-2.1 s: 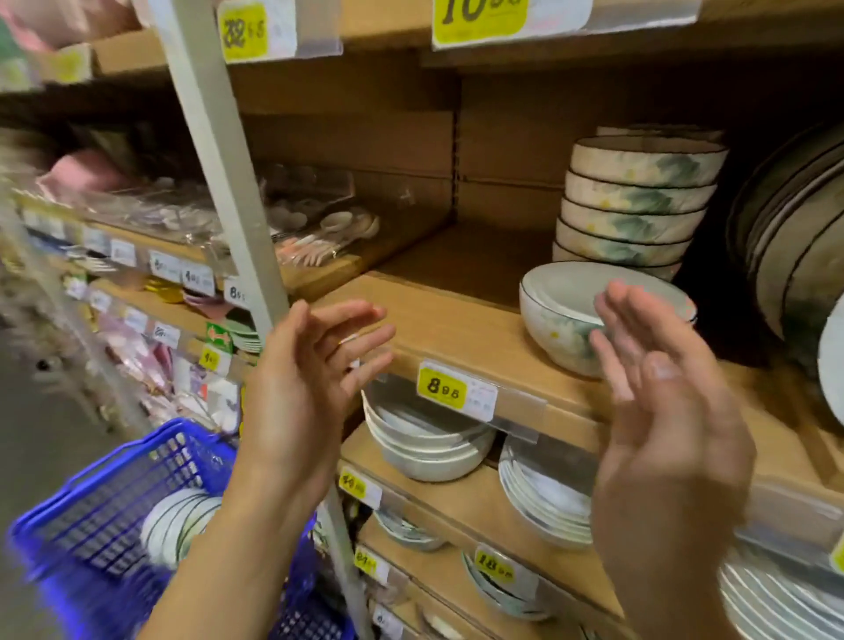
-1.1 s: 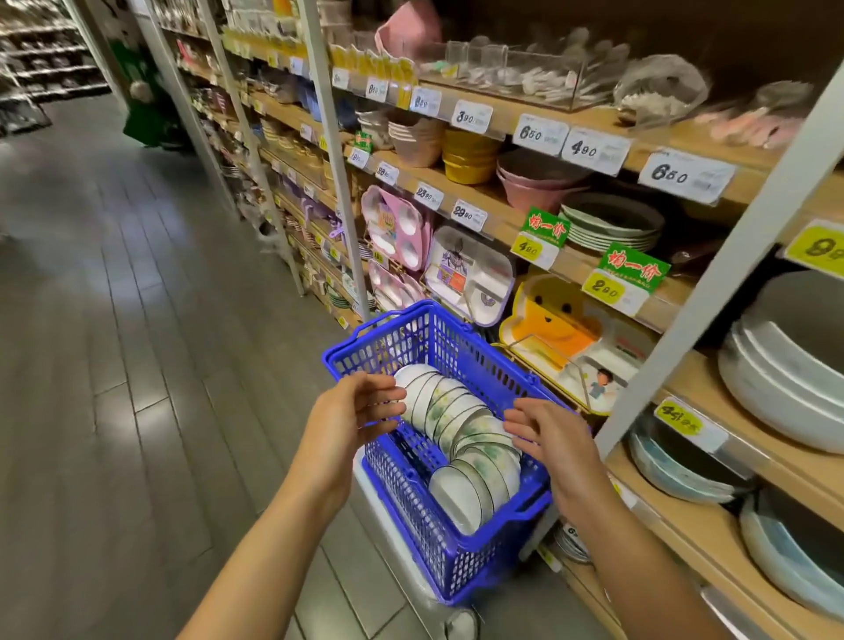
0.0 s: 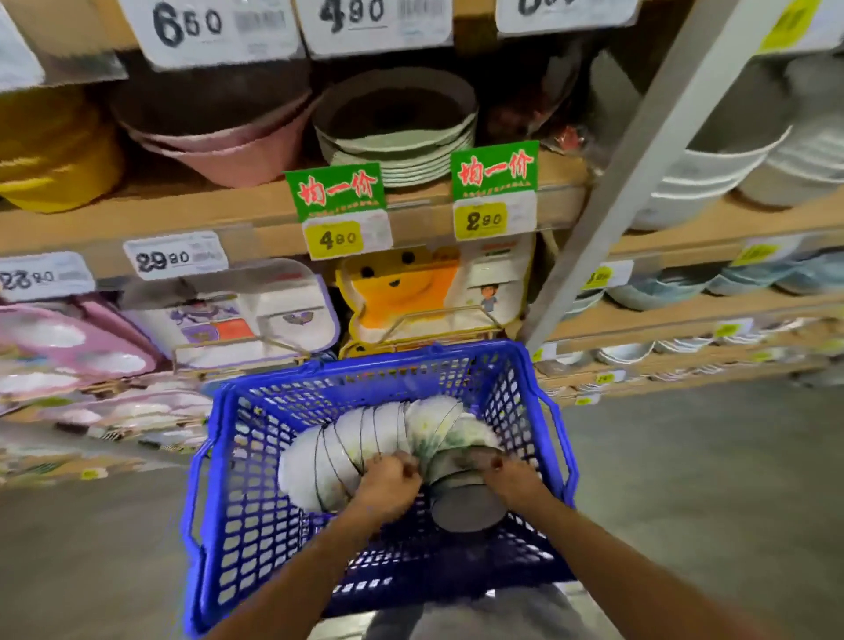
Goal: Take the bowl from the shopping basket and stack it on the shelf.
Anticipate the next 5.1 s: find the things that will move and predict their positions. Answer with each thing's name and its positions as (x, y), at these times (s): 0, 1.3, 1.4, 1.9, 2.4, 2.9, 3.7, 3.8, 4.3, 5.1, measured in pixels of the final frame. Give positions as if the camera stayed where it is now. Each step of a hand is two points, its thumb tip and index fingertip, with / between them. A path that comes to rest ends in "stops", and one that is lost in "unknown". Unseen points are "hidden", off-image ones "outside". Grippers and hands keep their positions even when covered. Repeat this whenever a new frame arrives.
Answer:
white floral bowl with dark rim: (467, 503) (462, 504) (460, 493) (436, 409) (445, 378) outside hidden outside outside outside
left hand: (416, 473)/(418, 475) (420, 495)/(421, 493) (415, 483)/(418, 473) (376, 393)/(395, 369) (339, 307)/(390, 294) outside unknown
right hand: (483, 464)/(486, 466) (497, 479)/(498, 475) (498, 470)/(500, 469) (501, 391)/(504, 435) (544, 295)/(495, 360) outside unknown

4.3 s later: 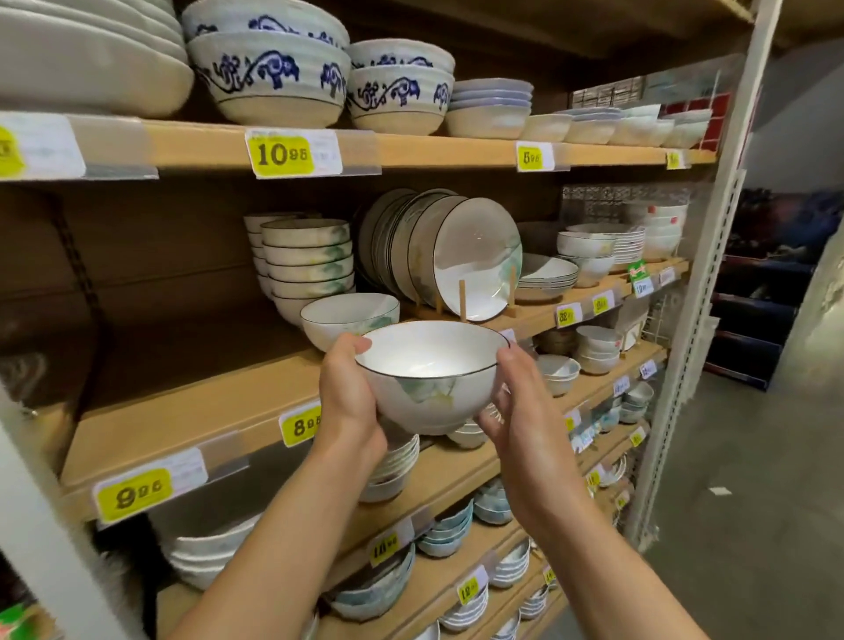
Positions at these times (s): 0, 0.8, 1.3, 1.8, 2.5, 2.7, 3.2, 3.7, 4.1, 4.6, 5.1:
white floral bowl with dark rim: (430, 375) (418, 333) (416, 310) (398, 319) (350, 287) (345, 299) (343, 308) (341, 307) (337, 308) (352, 298) (352, 298)
left hand: (371, 342)/(392, 332) (385, 310)/(394, 295) (403, 285)/(367, 264) (348, 295)/(349, 274) (286, 261)/(315, 273) (284, 281)/(310, 287) (295, 296)/(309, 288) (300, 292)/(322, 287) (293, 289)/(296, 289) (123, 561)/(173, 507) unknown
right hand: (496, 347)/(487, 329) (450, 291)/(418, 300) (453, 280)/(425, 278) (442, 253)/(414, 270) (393, 256)/(359, 264) (386, 268)/(354, 280) (386, 275)/(362, 286) (386, 277)/(366, 294) (385, 272)/(369, 290) (364, 406)/(337, 422) outside

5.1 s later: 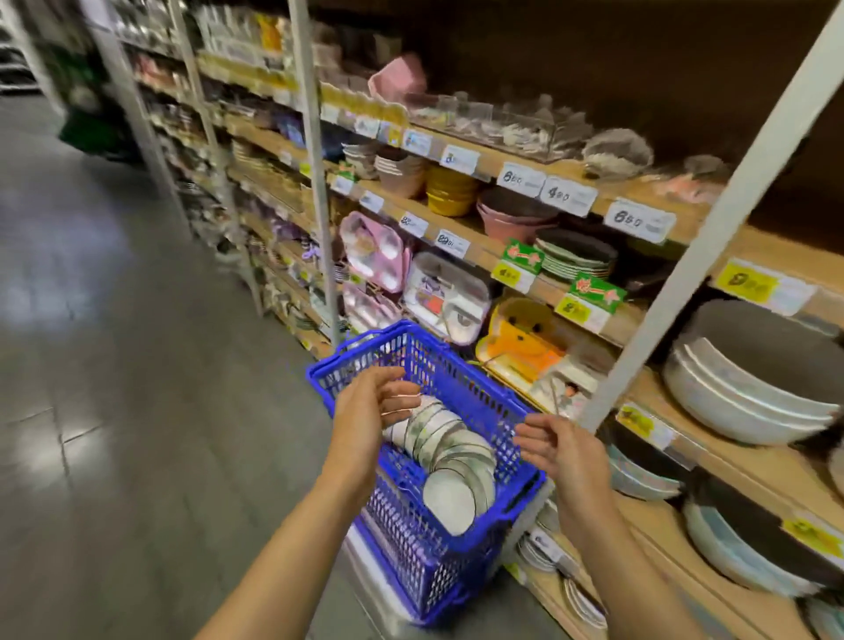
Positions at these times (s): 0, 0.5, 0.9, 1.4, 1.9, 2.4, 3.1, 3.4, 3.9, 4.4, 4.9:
white floral bowl with dark rim: (451, 500) (451, 500) (451, 500) (449, 492) (441, 516) (441, 511) (485, 357) (493, 287) (531, 297) (697, 434) outside
left hand: (387, 377)/(408, 377) (367, 370)/(380, 372) (411, 377)/(420, 384) (431, 446)/(425, 448) (422, 500)/(413, 508) (424, 482)/(423, 488) (460, 325)/(478, 320) (465, 254)/(484, 254) (497, 237)/(512, 244) (649, 318)/(664, 343) outside
right hand: (546, 421)/(524, 424) (458, 399)/(445, 400) (466, 434)/(468, 441) (465, 491)/(477, 498) (458, 499)/(468, 486) (472, 488)/(472, 479) (508, 363)/(506, 367) (524, 270)/(519, 249) (555, 282)/(560, 248) (776, 455)/(790, 389) outside

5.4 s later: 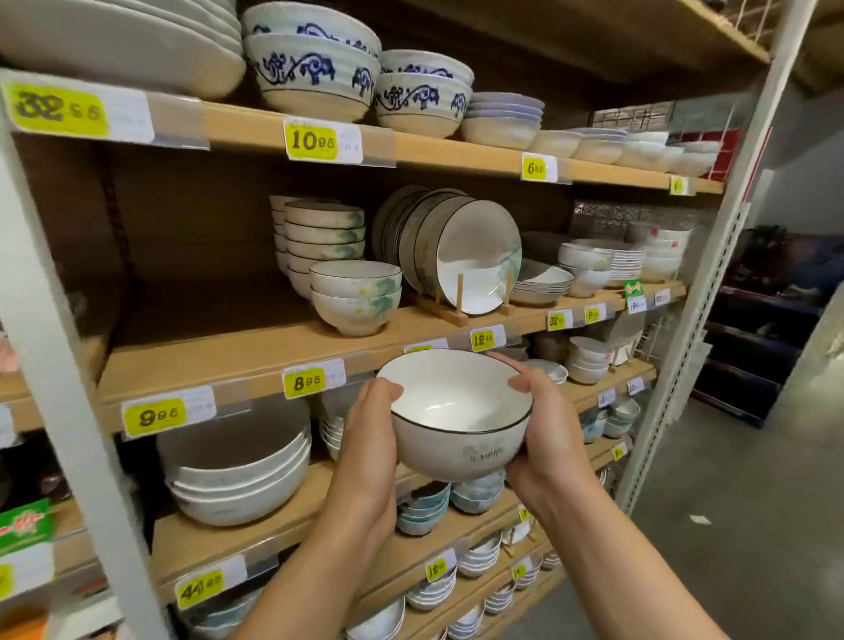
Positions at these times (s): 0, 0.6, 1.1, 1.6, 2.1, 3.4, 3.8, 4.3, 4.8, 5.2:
white floral bowl with dark rim: (455, 410) (409, 310) (399, 307) (423, 283) (372, 227) (357, 262) (356, 263) (347, 261) stops
left hand: (395, 387)/(417, 377) (408, 307)/(356, 282) (353, 287)/(379, 277) (420, 266)/(382, 249) (353, 197)/(340, 211) (324, 238)/(328, 261) (325, 240)/(321, 261) (298, 299)/(331, 303) (273, 565)/(321, 534) outside
right hand: (510, 384)/(481, 356) (449, 298)/(437, 273) (429, 276)/(396, 268) (449, 263)/(430, 252) (413, 204)/(381, 216) (397, 240)/(375, 255) (401, 236)/(385, 245) (439, 297)/(429, 286) (410, 434)/(401, 438) outside

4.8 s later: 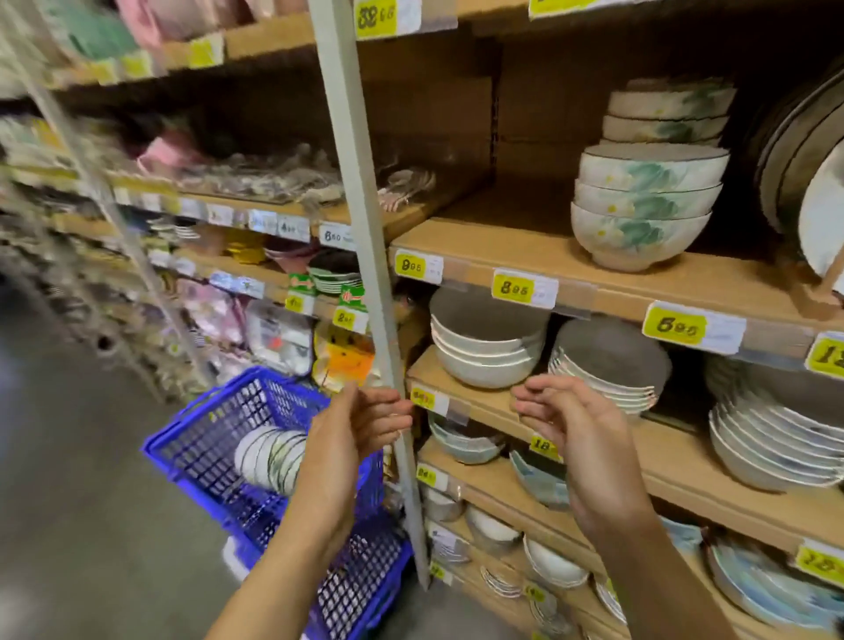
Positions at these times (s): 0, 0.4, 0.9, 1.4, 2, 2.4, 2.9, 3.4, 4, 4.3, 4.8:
white floral bowl with dark rim: hidden (319, 516) (319, 516) (319, 516) (319, 516) (320, 517) (316, 519) (291, 450) (216, 312) (236, 309) (280, 335)
left hand: (351, 381)/(399, 396) (160, 465)/(207, 467) (49, 510)/(85, 509) (136, 440)/(159, 442) (272, 464)/(278, 475) (297, 512)/(300, 523) (296, 508)/(297, 520) (272, 441)/(279, 439) (194, 302)/(222, 287) (216, 291)/(242, 280) (261, 296)/(284, 282)
right hand: (547, 393)/(522, 385) (355, 445)/(331, 446) (263, 458)/(248, 463) (294, 413)/(286, 416) (324, 466)/(333, 475) (334, 502)/(341, 494) (339, 497)/(340, 491) (313, 438)/(318, 440) (250, 298)/(250, 302) (267, 296)/(279, 283) (313, 328)/(332, 297)

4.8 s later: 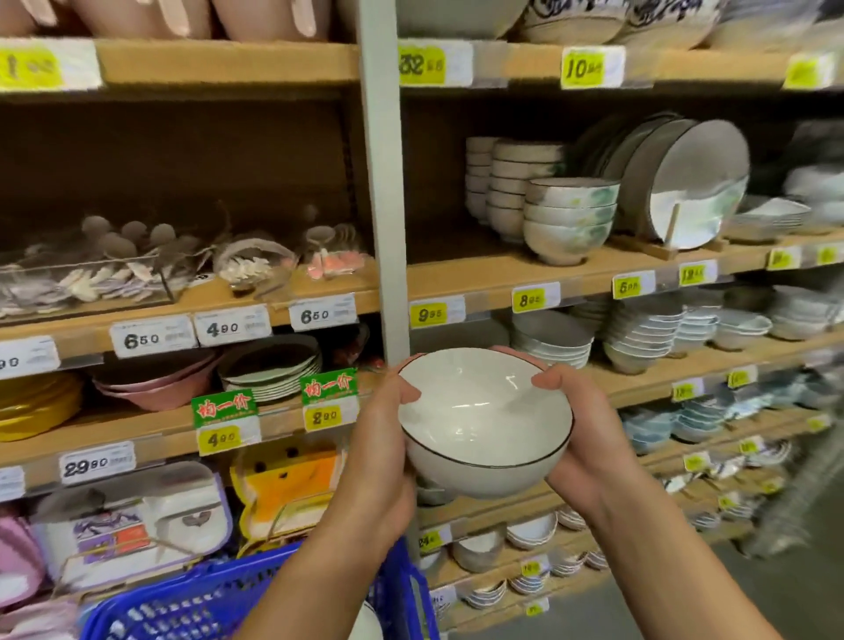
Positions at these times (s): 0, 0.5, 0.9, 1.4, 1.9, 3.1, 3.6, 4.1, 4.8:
white floral bowl with dark rim: (484, 420) (729, 373) (747, 329) (706, 244) (666, 229) (669, 198) (632, 143) (593, 163) (585, 170)
left hand: (415, 394)/(439, 362) (663, 340)/(693, 321) (688, 297)/(714, 280) (717, 223)/(663, 199) (658, 213)/(627, 191) (633, 159)/(591, 176) (605, 102)/(570, 119) (563, 131)/(544, 164) (548, 149)/(540, 176)
right hand: (526, 387)/(486, 354) (757, 337)/(717, 315) (775, 298)/(733, 279) (737, 227)/(707, 210) (683, 218)/(655, 199) (745, 165)/(668, 172) (675, 138)/(644, 128) (636, 149)/(599, 167) (627, 148)/(588, 174)

